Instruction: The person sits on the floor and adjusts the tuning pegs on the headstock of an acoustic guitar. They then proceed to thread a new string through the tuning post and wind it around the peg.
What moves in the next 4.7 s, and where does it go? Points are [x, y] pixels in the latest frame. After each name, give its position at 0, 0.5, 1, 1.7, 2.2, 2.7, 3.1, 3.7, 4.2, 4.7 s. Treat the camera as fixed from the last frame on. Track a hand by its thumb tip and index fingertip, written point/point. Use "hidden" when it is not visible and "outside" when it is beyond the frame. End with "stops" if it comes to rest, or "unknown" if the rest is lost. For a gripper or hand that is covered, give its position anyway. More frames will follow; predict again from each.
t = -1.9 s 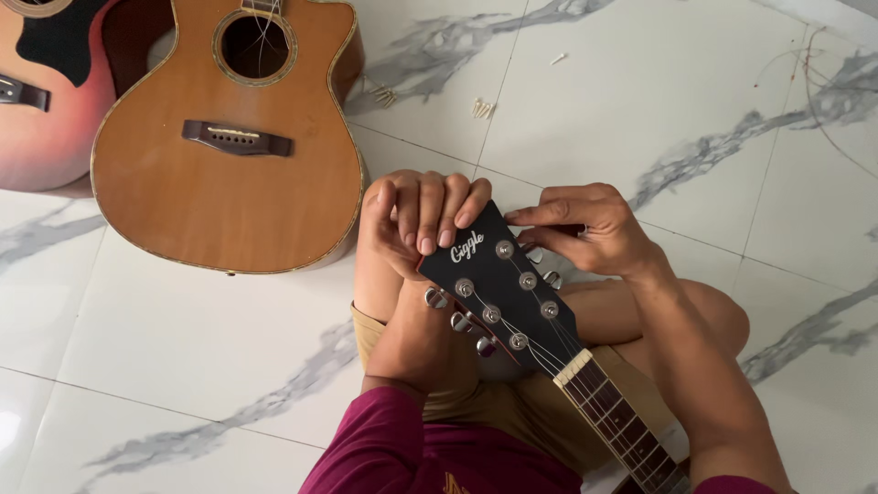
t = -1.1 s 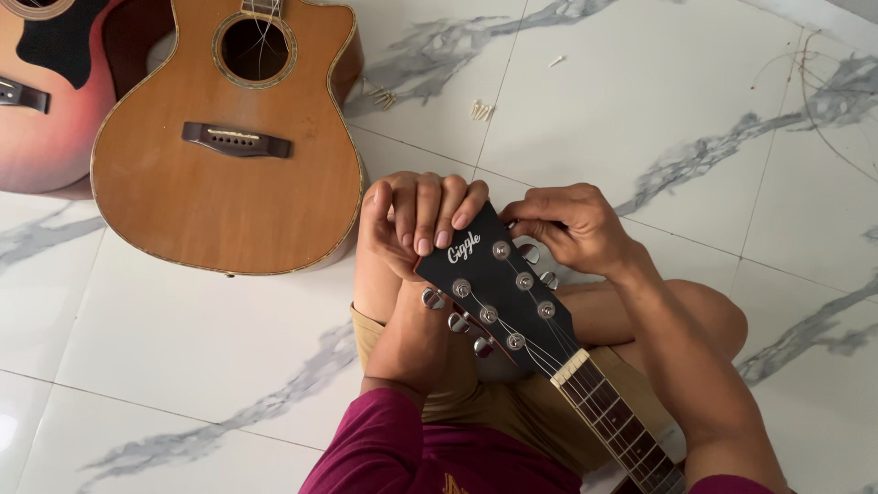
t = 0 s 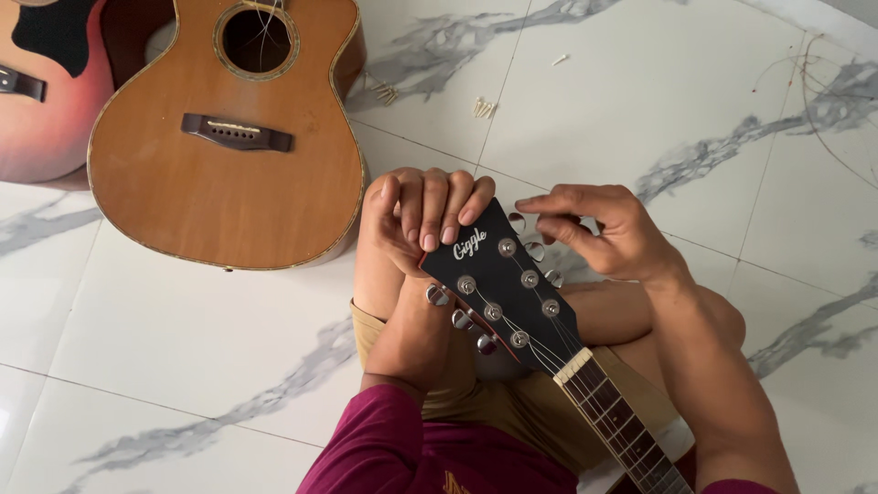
right hand: [540, 223]/[518, 208] [519, 228]/[509, 216] [511, 225]/[502, 220] [503, 213]/[513, 242] [518, 231]/[505, 213] [514, 230]/[503, 215] [507, 219]/[504, 227] [509, 201]/[515, 235] [523, 224]/[506, 218] [513, 230]/[503, 219]

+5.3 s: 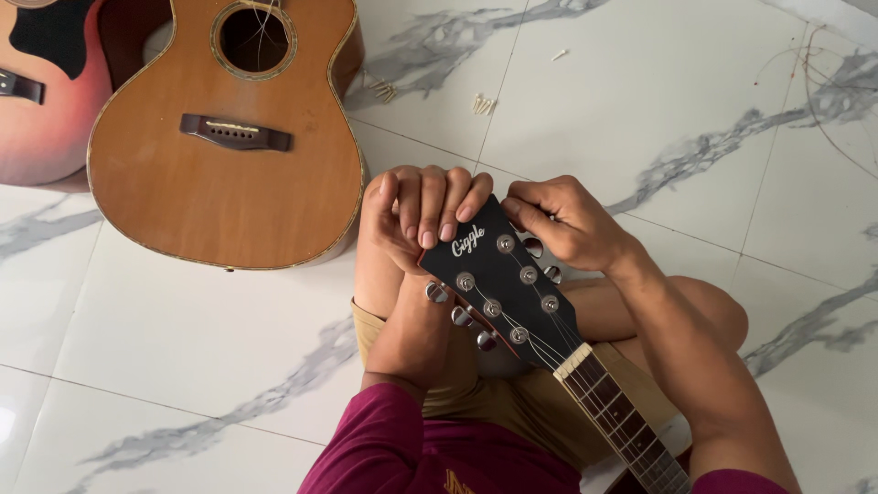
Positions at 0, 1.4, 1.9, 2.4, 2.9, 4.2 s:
right hand: [508, 203]/[515, 234] [513, 224]/[503, 217] [509, 210]/[519, 241] [518, 223]/[509, 211] [516, 225]/[504, 213] [517, 230]/[503, 213]

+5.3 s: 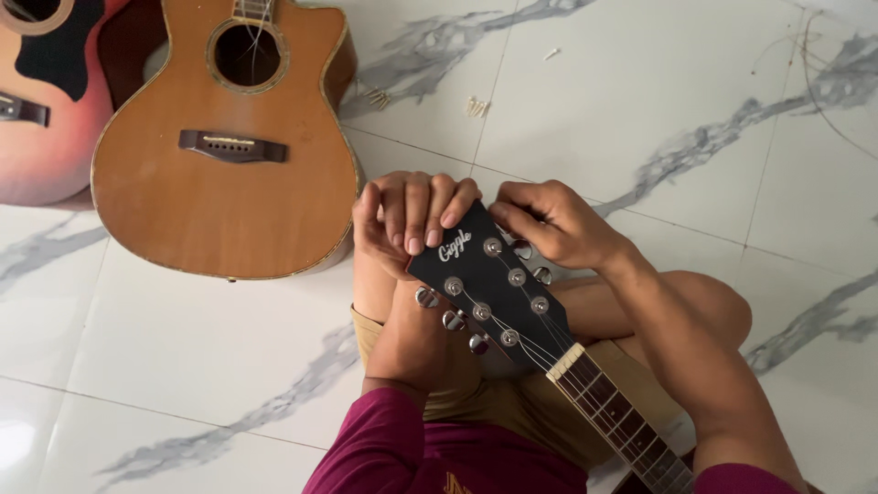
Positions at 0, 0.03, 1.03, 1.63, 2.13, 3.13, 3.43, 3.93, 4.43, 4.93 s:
right hand: [497, 209]/[501, 234] [498, 207]/[503, 235] [503, 228]/[491, 212] [495, 209]/[501, 236] [493, 209]/[496, 229] [503, 216]/[493, 217] [498, 213]/[499, 234] [500, 215]/[488, 210] [504, 228]/[493, 212] [500, 228]/[491, 218]

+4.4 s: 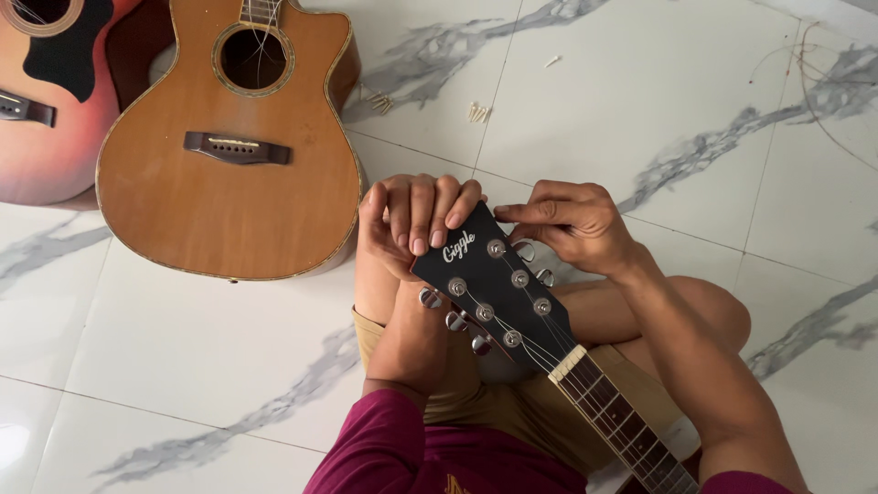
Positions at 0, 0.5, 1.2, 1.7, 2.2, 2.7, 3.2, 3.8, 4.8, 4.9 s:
right hand: [507, 231]/[496, 215] [503, 230]/[495, 220] [496, 214]/[506, 238] [511, 231]/[498, 214] [509, 226]/[497, 216] [500, 217]/[504, 235] [507, 231]/[497, 217] [507, 227]/[497, 213] [499, 206]/[517, 240] [499, 209]/[514, 245]

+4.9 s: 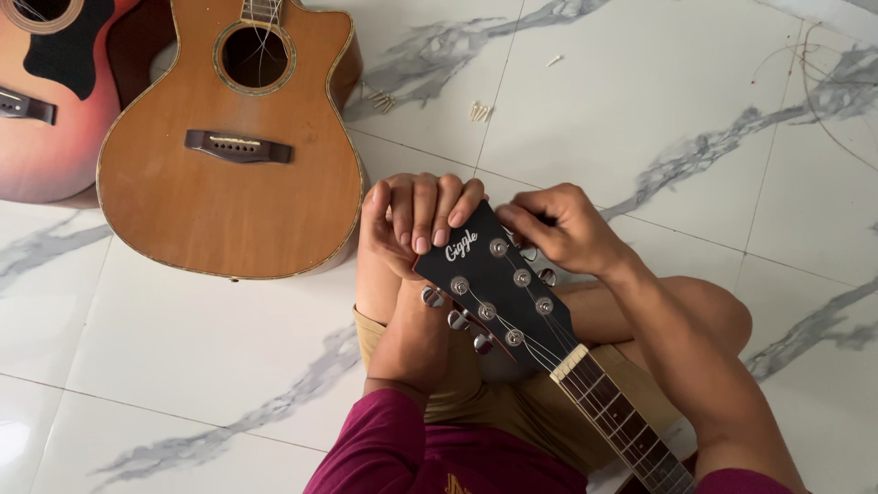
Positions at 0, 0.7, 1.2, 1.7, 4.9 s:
right hand: [502, 210]/[517, 245] [525, 258]/[511, 253] [509, 246]/[514, 269] [505, 240]/[524, 264] [496, 241]/[524, 269]

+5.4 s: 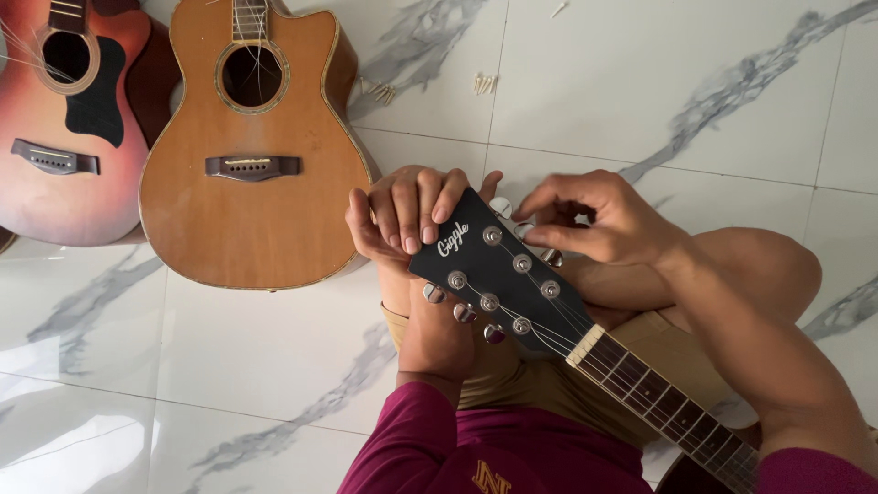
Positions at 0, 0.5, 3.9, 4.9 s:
right hand: [525, 237]/[514, 222] [530, 240]/[519, 234] [530, 241]/[514, 230] [519, 224]/[529, 244]

